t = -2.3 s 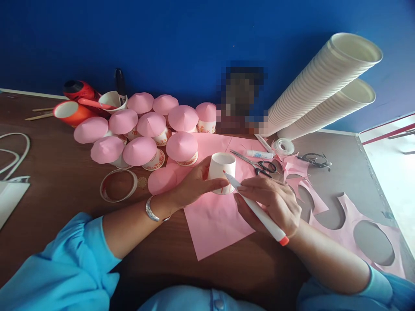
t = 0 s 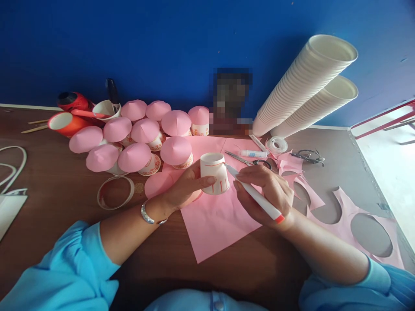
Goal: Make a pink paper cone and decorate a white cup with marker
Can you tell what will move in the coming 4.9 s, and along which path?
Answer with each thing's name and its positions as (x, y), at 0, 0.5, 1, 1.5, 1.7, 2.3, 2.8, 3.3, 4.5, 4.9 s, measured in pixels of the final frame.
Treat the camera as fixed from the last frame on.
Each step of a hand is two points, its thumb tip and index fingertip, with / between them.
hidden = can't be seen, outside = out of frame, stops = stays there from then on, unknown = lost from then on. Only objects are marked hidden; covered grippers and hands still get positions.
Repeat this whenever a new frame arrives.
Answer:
white marker with red end: (255, 195) (255, 194) (255, 196) (255, 210) (251, 208) (241, 209) (241, 205) (241, 209) (251, 199) (252, 198)
left hand: (219, 178)/(223, 163) (214, 175)/(221, 166) (213, 174)/(220, 167) (212, 171)/(218, 167) (218, 176)/(220, 173) (224, 183)/(223, 172) (221, 182)/(222, 170) (222, 179)/(220, 176) (215, 176)/(221, 171) (214, 178)/(220, 171)
right hand: (239, 180)/(235, 179) (237, 182)/(235, 183) (237, 183)/(235, 186) (235, 195)/(235, 197) (233, 192)/(231, 195) (228, 195)/(223, 194) (228, 195)/(223, 191) (228, 196)/(222, 194) (235, 185)/(234, 185) (237, 183)/(234, 184)

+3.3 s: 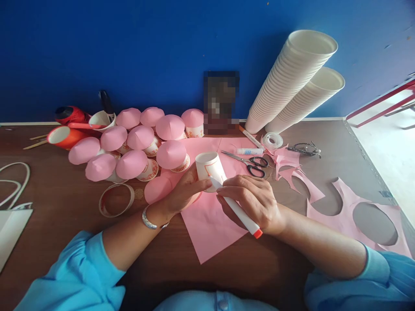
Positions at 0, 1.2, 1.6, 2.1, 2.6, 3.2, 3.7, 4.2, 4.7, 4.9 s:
white marker with red end: (236, 207) (246, 197) (246, 195) (249, 195) (247, 189) (245, 191) (244, 191) stops
left hand: (217, 179)/(216, 176) (209, 177)/(216, 171) (208, 178)/(215, 171) (211, 176)/(215, 171) (214, 179)/(217, 167) (215, 180)/(219, 165) (216, 180)/(218, 173) (214, 181)/(217, 167) (215, 182)/(219, 172) (214, 181)/(219, 172)
right hand: (224, 196)/(216, 194) (230, 184)/(227, 184) (231, 182)/(228, 183) (232, 185)/(228, 184) (231, 183)/(230, 177) (231, 185)/(227, 179) (230, 185)/(226, 180) stops

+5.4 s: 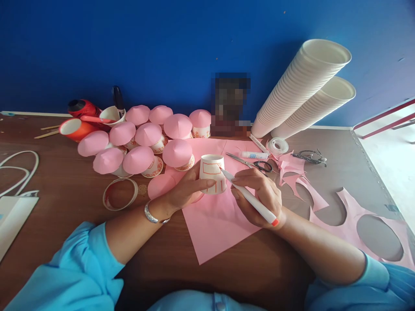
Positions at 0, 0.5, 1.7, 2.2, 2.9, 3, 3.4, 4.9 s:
white marker with red end: (249, 197) (248, 199) (247, 196) (244, 212) (245, 202) stops
left hand: (220, 181)/(224, 174) (222, 184)/(223, 173) (219, 180)/(219, 168) (221, 181)/(219, 174) (225, 185)/(224, 168) (224, 184)/(223, 168) (220, 181)/(219, 167) (224, 188)/(224, 165)
right hand: (235, 188)/(231, 183) (233, 188)/(231, 186) (233, 186)/(232, 185) (230, 200)/(226, 196) (231, 191)/(227, 187) (231, 191)/(227, 187) (232, 190)/(227, 186) (229, 193)/(226, 189)

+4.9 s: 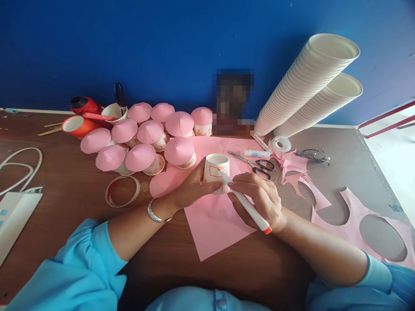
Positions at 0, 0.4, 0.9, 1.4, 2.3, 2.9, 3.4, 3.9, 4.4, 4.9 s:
left hand: (226, 186)/(226, 163) (225, 183)/(226, 164) (223, 178)/(225, 163) (221, 176)/(219, 166) (225, 179)/(223, 170) (229, 185)/(223, 173) (227, 183)/(224, 168) (224, 179)/(222, 172) stops

